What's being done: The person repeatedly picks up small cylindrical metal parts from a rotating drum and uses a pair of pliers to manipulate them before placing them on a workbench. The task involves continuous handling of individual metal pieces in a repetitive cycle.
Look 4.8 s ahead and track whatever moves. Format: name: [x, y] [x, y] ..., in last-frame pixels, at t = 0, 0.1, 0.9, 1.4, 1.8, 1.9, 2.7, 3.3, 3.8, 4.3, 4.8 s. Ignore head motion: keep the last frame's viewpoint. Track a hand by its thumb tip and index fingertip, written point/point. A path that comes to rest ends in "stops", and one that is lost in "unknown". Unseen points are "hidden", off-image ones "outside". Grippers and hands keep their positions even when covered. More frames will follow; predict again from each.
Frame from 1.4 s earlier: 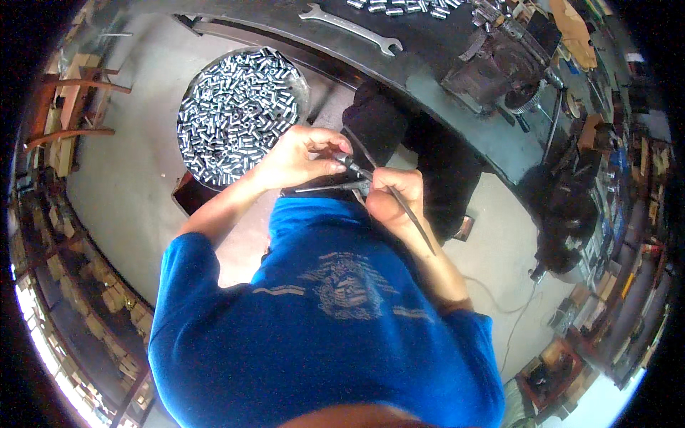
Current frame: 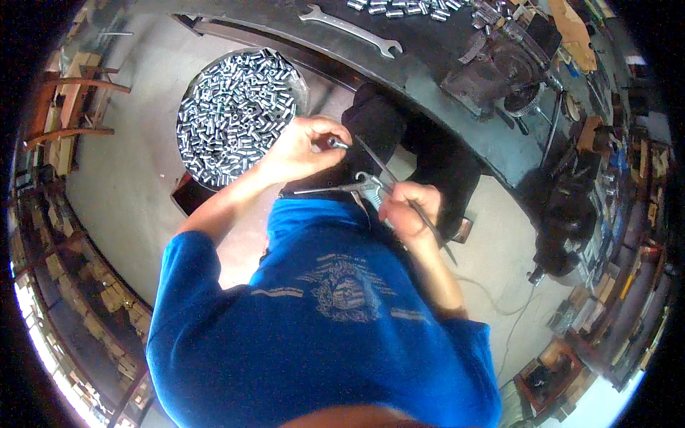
thin round metal file: [406, 198] [404, 208] [399, 211] [401, 216] [406, 222] [407, 221] [392, 212] [393, 201] [389, 198] [382, 197] [409, 206]
small chrome socket: [336, 142] [327, 138] [318, 125] [331, 96] outside hidden hidden hidden hidden hidden hidden
small chrome socket: hidden hidden hidden hidden hidden hidden hidden [326, 148] [343, 172] [349, 178] [329, 144]
left hand: [341, 153]/[348, 145] [330, 142]/[337, 134] [320, 132]/[324, 122] [338, 102]/[338, 90] outside outside [292, 106]/[290, 104] [323, 154]/[332, 140] [342, 183]/[352, 168] [351, 175]/[350, 182] [335, 152]/[342, 142]
right hand: [384, 203]/[398, 216] [383, 218]/[401, 227] [378, 225]/[398, 227] [377, 228]/[399, 234] [383, 231]/[406, 239] [385, 233]/[404, 238] [378, 226]/[390, 233] [370, 212]/[394, 213] [361, 216]/[391, 209] [358, 206]/[384, 208] [387, 215]/[405, 226]

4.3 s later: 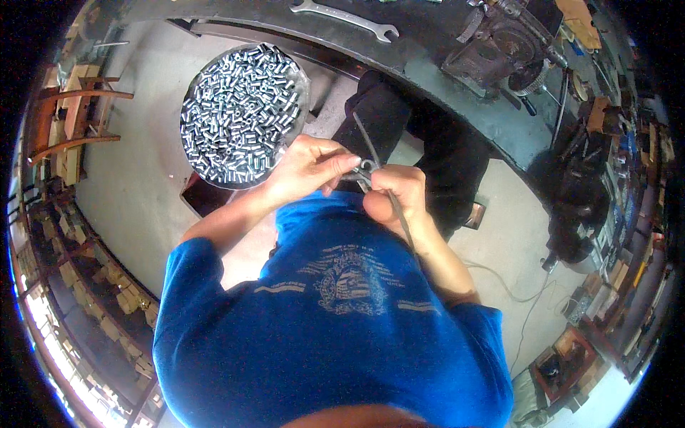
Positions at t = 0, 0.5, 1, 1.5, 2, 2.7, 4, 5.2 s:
thin round metal file: [386, 185] [414, 193] [388, 193] [420, 187] [409, 191] [407, 193] [413, 180] [416, 194]
small chrome socket: [352, 167] [330, 134] [344, 147] outside hidden hidden hidden hidden
small chrome socket: hidden hidden hidden hidden hidden [296, 99] [356, 152] [356, 67]
left hand: [354, 164]/[353, 171] [336, 142]/[343, 131] [340, 157]/[347, 141] [386, 0]/outside [279, 39]/[280, 53] [297, 107]/[301, 97] [356, 158]/[362, 151] [360, 70]/[362, 59]
right hand: [361, 196]/[389, 197] [392, 203]/[411, 214] [360, 194]/[381, 196] [404, 198]/[419, 213] [389, 199]/[408, 206] [387, 199]/[403, 207] [382, 184]/[397, 195] [397, 204]/[410, 214]

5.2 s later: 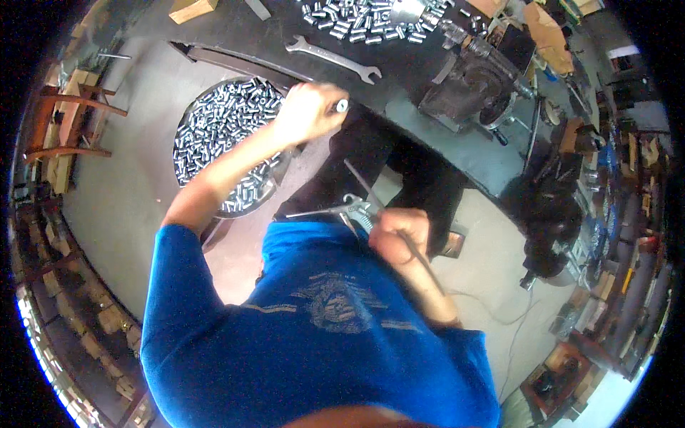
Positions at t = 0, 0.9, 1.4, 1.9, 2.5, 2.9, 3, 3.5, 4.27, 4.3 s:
thin round metal file: [394, 223] [380, 227] [384, 228] [377, 217] [365, 214] [369, 210] [374, 206] [391, 224] [367, 212] [374, 214]
metal air blow gun: [360, 212] [352, 210] [355, 211] [352, 206] [348, 206] [346, 207] [348, 209] [358, 208] [342, 209] [346, 207]
small chrome socket: hidden hidden hidden [327, 193] [337, 197] [334, 185] [337, 184] [318, 168] [337, 178] [338, 171]
left hand: [344, 109]/[346, 99] [272, 123]/[275, 118] [283, 126]/[277, 124] [320, 176]/[332, 195] [333, 188]/[337, 189] [338, 192]/[342, 187] [339, 193]/[343, 182] [322, 176]/[325, 161] [327, 181]/[339, 169] [326, 173]/[336, 162]
right hand: [377, 233]/[389, 241] [363, 240]/[380, 243] [368, 238]/[379, 244] [356, 227]/[378, 227] [338, 226]/[365, 225] [341, 212]/[363, 217] [343, 208]/[368, 216] [368, 231]/[388, 239] [342, 211]/[363, 214] [349, 214]/[369, 216]

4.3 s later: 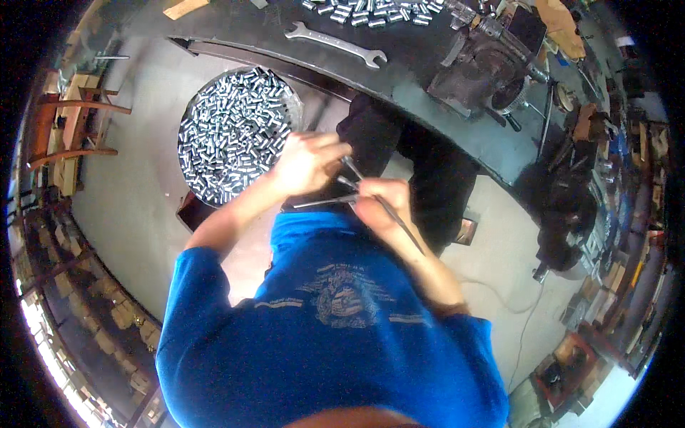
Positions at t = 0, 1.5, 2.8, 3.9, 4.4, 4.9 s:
thin round metal file: [383, 203] [392, 226] [376, 206] [394, 191] [397, 223] [406, 203]
metal air blow gun: [354, 197] [360, 201] [358, 196] [368, 197] [362, 202] [368, 198]
small chrome socket: hidden hidden [343, 186] [328, 143] [330, 162] [326, 128]
left hand: [333, 162]/[344, 150] [289, 125]/[284, 125] [340, 173]/[343, 179] [339, 153]/[342, 147] [328, 166]/[334, 151] [323, 131]/[329, 118]
right hand: [357, 204]/[378, 206] [375, 231]/[385, 240] [352, 217]/[379, 216] [383, 203]/[398, 216] [376, 234]/[395, 242] [388, 211]/[401, 222]

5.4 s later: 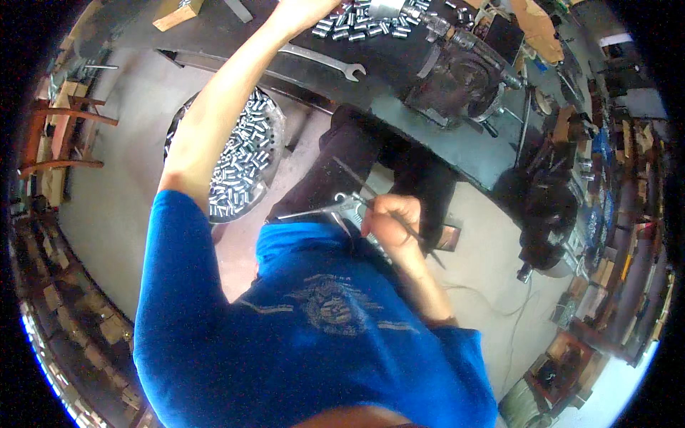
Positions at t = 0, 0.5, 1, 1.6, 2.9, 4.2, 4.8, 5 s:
thin round metal file: [390, 211] [372, 193] [377, 195] [365, 197] [376, 208] [366, 211] [369, 225] [366, 223]
metal air blow gun: [351, 209] [341, 212] [351, 224] [343, 214] [347, 210] [342, 207] [342, 211] [338, 211]
small chrome socket: hidden hidden hidden hidden [275, 143] [330, 190] [305, 162] [307, 166]
left hand: outside [345, 176]/[354, 183] [335, 180]/[355, 184] [348, 200]/[349, 200] [277, 151]/[277, 140] [336, 193]/[340, 192] [307, 169]/[309, 156] [308, 174]/[311, 161]
right hand: [368, 220]/[379, 229] [355, 199]/[368, 214] [367, 198]/[380, 215] [355, 210]/[370, 220] [362, 216]/[374, 226] [343, 220]/[361, 222] [353, 233]/[370, 241] [348, 229]/[364, 237]

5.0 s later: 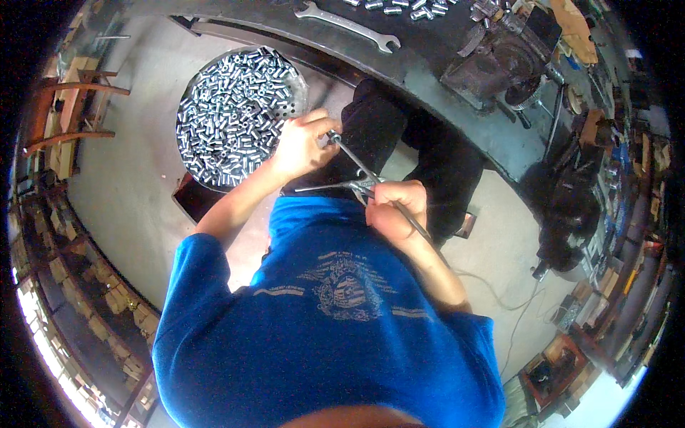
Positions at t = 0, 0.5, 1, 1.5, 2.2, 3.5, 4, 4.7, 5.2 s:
thin round metal file: [393, 202] [403, 188] [419, 201] [406, 196] [409, 202] [388, 193] [403, 213] [385, 199] [410, 208]
small chrome socket: [332, 137] [347, 125] hidden hidden hidden hidden hidden hidden hidden
small chrome socket: hidden hidden hidden hidden [277, 113] [356, 166] [327, 142] [352, 148] hidden
left hand: [332, 145]/[337, 132] [344, 129]/[351, 114] outside [279, 125]/[282, 117] [279, 120]/[277, 122] [356, 165]/[362, 161] [327, 150]/[333, 135] [345, 153]/[354, 137] outside
right hand: [373, 207]/[389, 217] [385, 193]/[400, 199] [397, 203]/[413, 216] [388, 200]/[405, 214] [386, 204]/[406, 215] [360, 201]/[387, 201] [385, 223]/[406, 230] [357, 198]/[382, 201] [391, 213]/[407, 222]

